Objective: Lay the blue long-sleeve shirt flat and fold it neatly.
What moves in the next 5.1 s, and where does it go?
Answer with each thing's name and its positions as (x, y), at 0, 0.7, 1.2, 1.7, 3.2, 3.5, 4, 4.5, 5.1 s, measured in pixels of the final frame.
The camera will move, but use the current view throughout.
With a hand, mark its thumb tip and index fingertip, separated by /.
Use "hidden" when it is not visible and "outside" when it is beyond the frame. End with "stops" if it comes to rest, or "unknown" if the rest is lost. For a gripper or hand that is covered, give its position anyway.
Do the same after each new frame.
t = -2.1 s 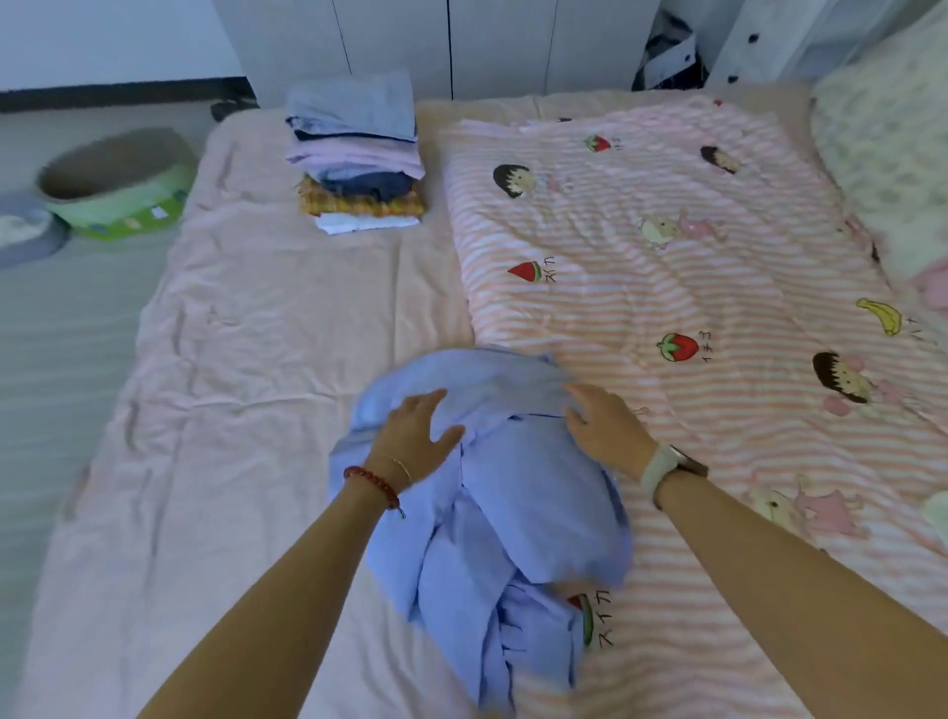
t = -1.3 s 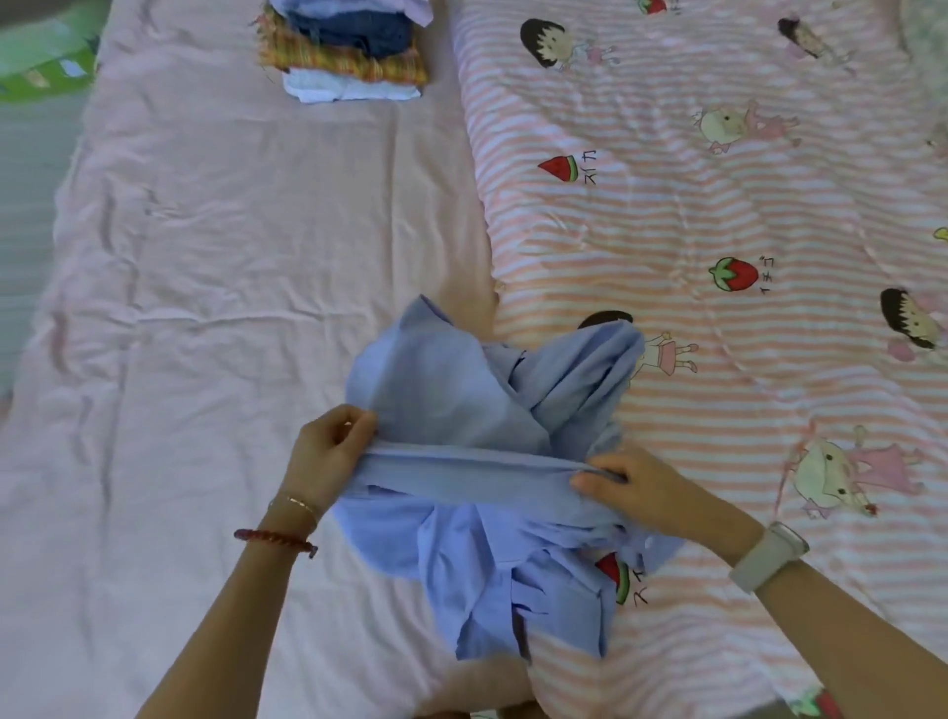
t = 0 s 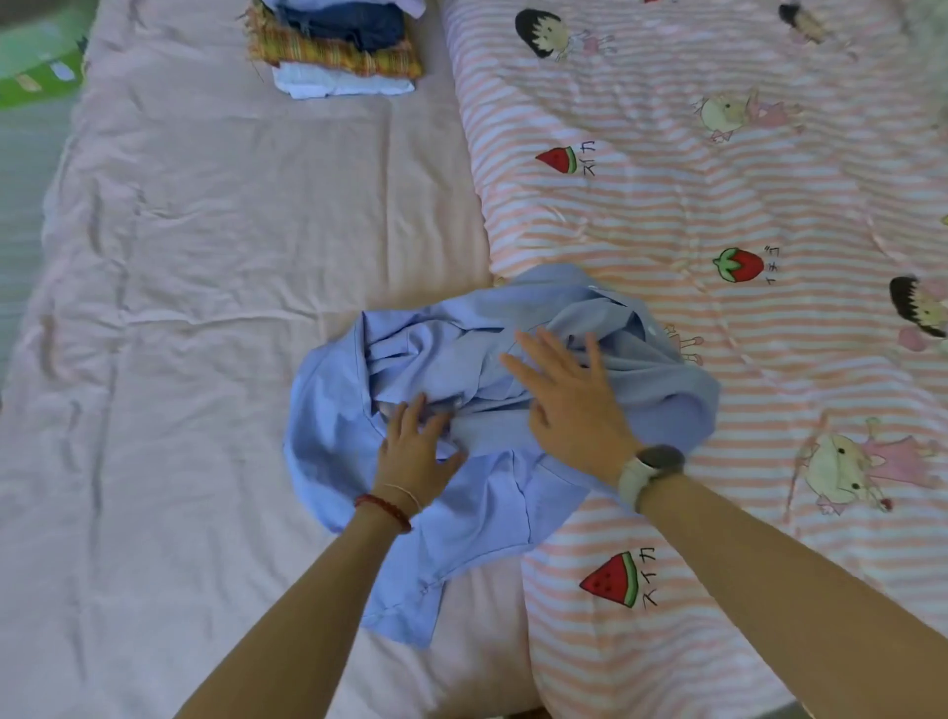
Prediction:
blue long-sleeve shirt: (481, 415) (510, 453) (485, 470) (513, 468) (527, 481) (527, 469) (549, 500) outside hidden
left hand: (459, 445)/(445, 409) (424, 534)/(420, 505) (331, 432)/(339, 425) (418, 537)/(423, 532) (412, 416)/(429, 412) (442, 436)/(446, 409) (444, 478)/(424, 471) unknown
right hand: (536, 398)/(505, 347) (607, 398)/(603, 359) (517, 344)/(532, 372) (657, 443)/(667, 405) (598, 434)/(577, 398) (624, 418)/(615, 388) (719, 451)/(706, 434) outside unknown

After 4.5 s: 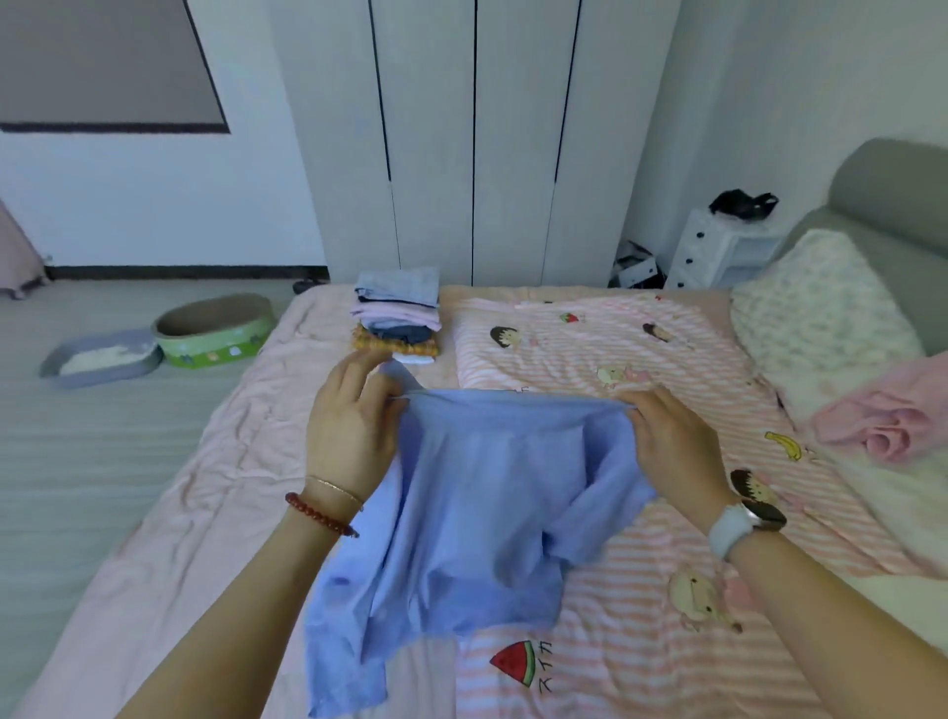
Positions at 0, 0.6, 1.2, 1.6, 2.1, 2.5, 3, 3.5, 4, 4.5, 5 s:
blue long-sleeve shirt: (481, 511) (667, 358) (706, 466) outside (723, 361) (603, 450) (615, 511) (637, 530) (655, 537) (649, 544) (637, 546)
left hand: (400, 392)/(392, 392) outside (516, 134)/(553, 135) unknown
right hand: (633, 408)/(622, 397) outside outside/(944, 125) unknown

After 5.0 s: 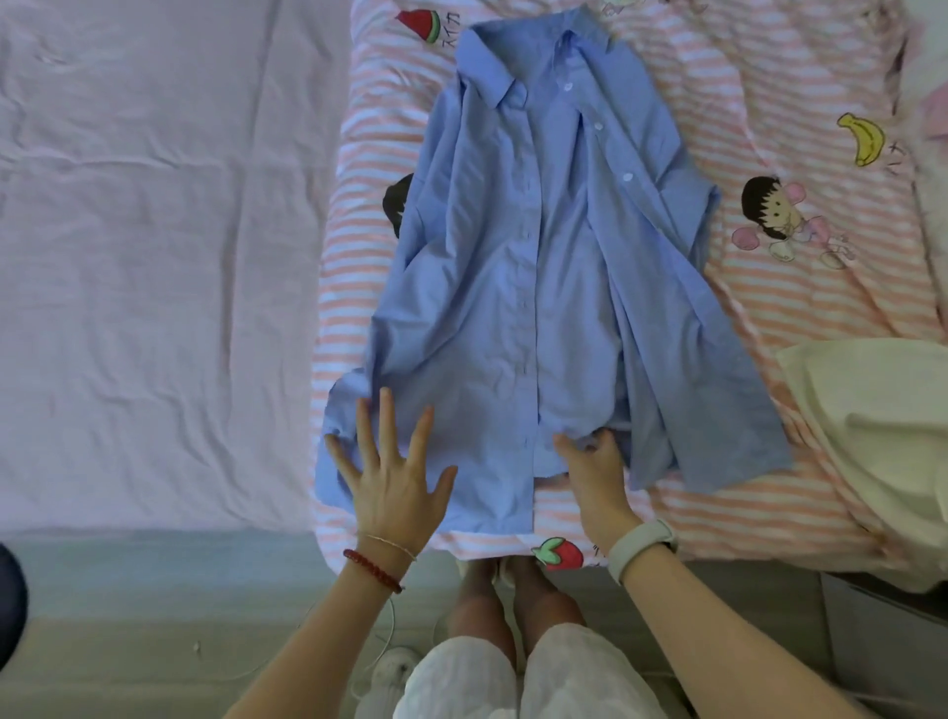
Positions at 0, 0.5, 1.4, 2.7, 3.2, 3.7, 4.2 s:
blue long-sleeve shirt: (548, 289) (548, 299) (533, 306) (574, 313) (584, 319) (583, 309) (576, 305)
left hand: (449, 480)/(425, 420) (495, 449)/(490, 403) (517, 400)/(517, 408) (592, 476)/(544, 429) (582, 506)/(555, 470) (408, 474)/(353, 443) (375, 461)/(362, 476)
right hand: (555, 434)/(567, 421) (621, 462)/(623, 448) (688, 435)/(684, 421) (845, 464)/(833, 467) (793, 485)/(797, 442) (587, 481)/(569, 466) (536, 490)/(535, 502)

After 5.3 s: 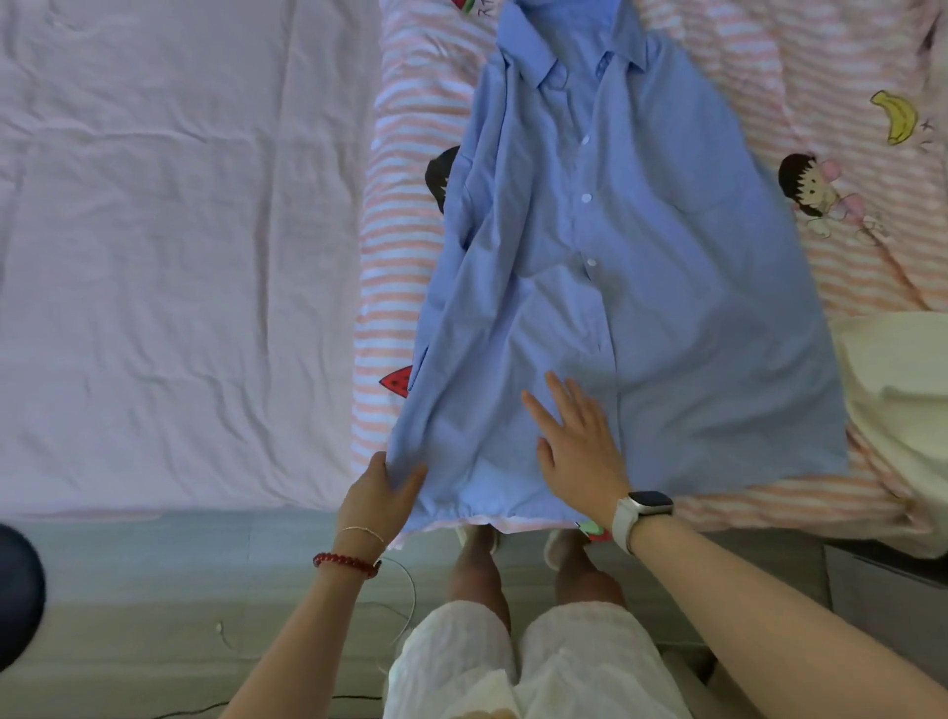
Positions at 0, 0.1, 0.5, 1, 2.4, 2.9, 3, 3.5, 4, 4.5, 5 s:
blue long-sleeve shirt: (615, 289) (609, 282) (603, 283) (587, 262) (566, 165) (567, 152) (570, 152) (572, 161) (568, 233) stops
left hand: (418, 464)/(400, 472) (396, 430)/(386, 428) (442, 293)/(434, 317) (333, 185)/(321, 186) (517, 26)/(514, 37) outside/(517, 8) outside (538, 109)/(532, 98) (569, 185)/(541, 194) (550, 171)/(551, 180) (547, 121)/(546, 124)
right hand: (542, 432)/(528, 388) (536, 434)/(526, 397) (539, 339)/(526, 314) (529, 183)/(520, 163) (586, 44)/(580, 60) (576, 26)/outside (591, 35)/(571, 5) (608, 129)/(591, 128) (576, 235)/(581, 245) (578, 233)/(580, 242) (582, 227)/(586, 225)

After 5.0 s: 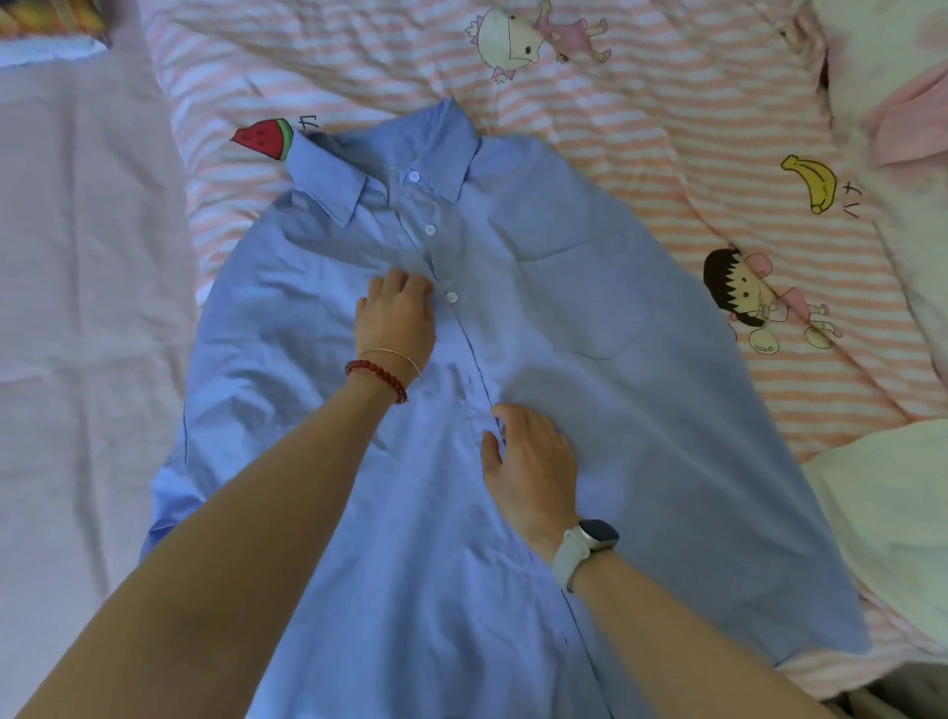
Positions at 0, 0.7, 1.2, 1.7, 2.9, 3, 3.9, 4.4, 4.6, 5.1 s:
blue long-sleeve shirt: (481, 430) (469, 368) (471, 401) (471, 428) (494, 482) (482, 484) (360, 511) (376, 485) (391, 464) (376, 410)
left hand: (417, 292)/(419, 286) (382, 130)/(382, 137) (427, 294)/(425, 255) (513, 491)/(496, 430) (218, 586)/(220, 614) (183, 588)/(192, 604) (71, 638)/(98, 625) (53, 516)/(53, 550) outside/(12, 487) outside
right hand: (490, 427)/(496, 414) (472, 337)/(477, 345) (495, 382)/(494, 368) (554, 598)/(567, 596) (336, 645)/(313, 595) (291, 636)/(252, 588) (144, 539)/(135, 538) (150, 553)/(132, 554) (150, 502)/(144, 468) (186, 473)/(167, 429)

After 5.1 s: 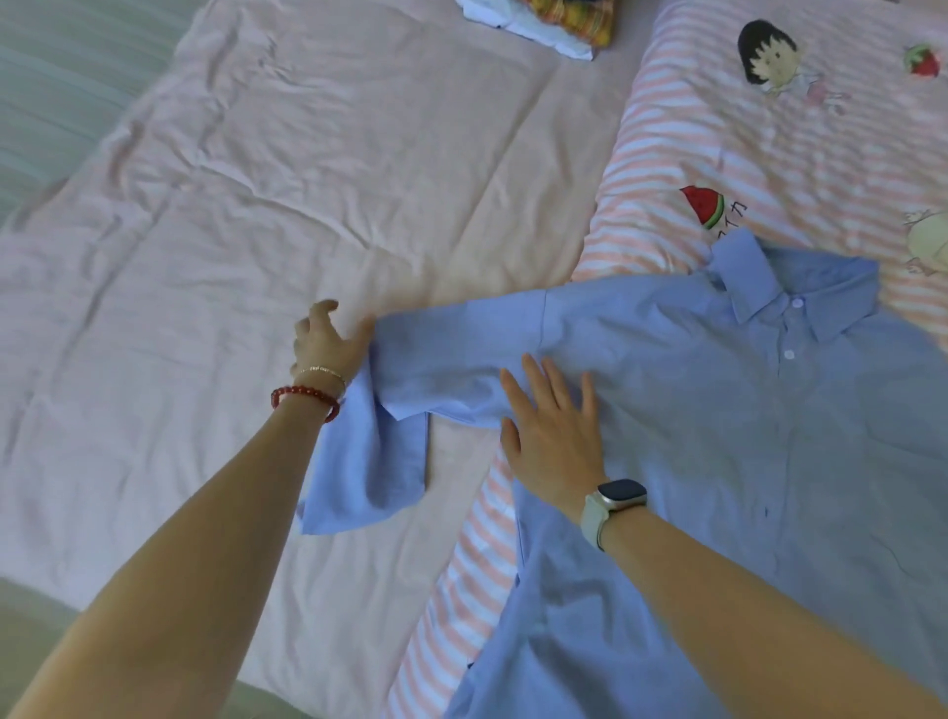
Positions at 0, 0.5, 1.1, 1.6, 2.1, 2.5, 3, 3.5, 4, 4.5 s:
blue long-sleeve shirt: (726, 489) (700, 508) (731, 557) (754, 588) (861, 669) (782, 604) (834, 618) (802, 559) (872, 557) (876, 558)
left hand: (378, 317)/(339, 304) (240, 434)/(257, 450) (384, 451)/(389, 456) (442, 401)/(420, 413) (759, 298)/(733, 337) (807, 553)/(779, 494) (838, 499)/(833, 457) (945, 554)/outside (916, 477)/(938, 507) outside/(921, 499)
right hand: (508, 420)/(509, 374) (459, 432)/(447, 417) (474, 489)/(467, 501) (456, 544)/(469, 569) (852, 524)/(827, 502) (940, 648)/outside outside outside outside outside

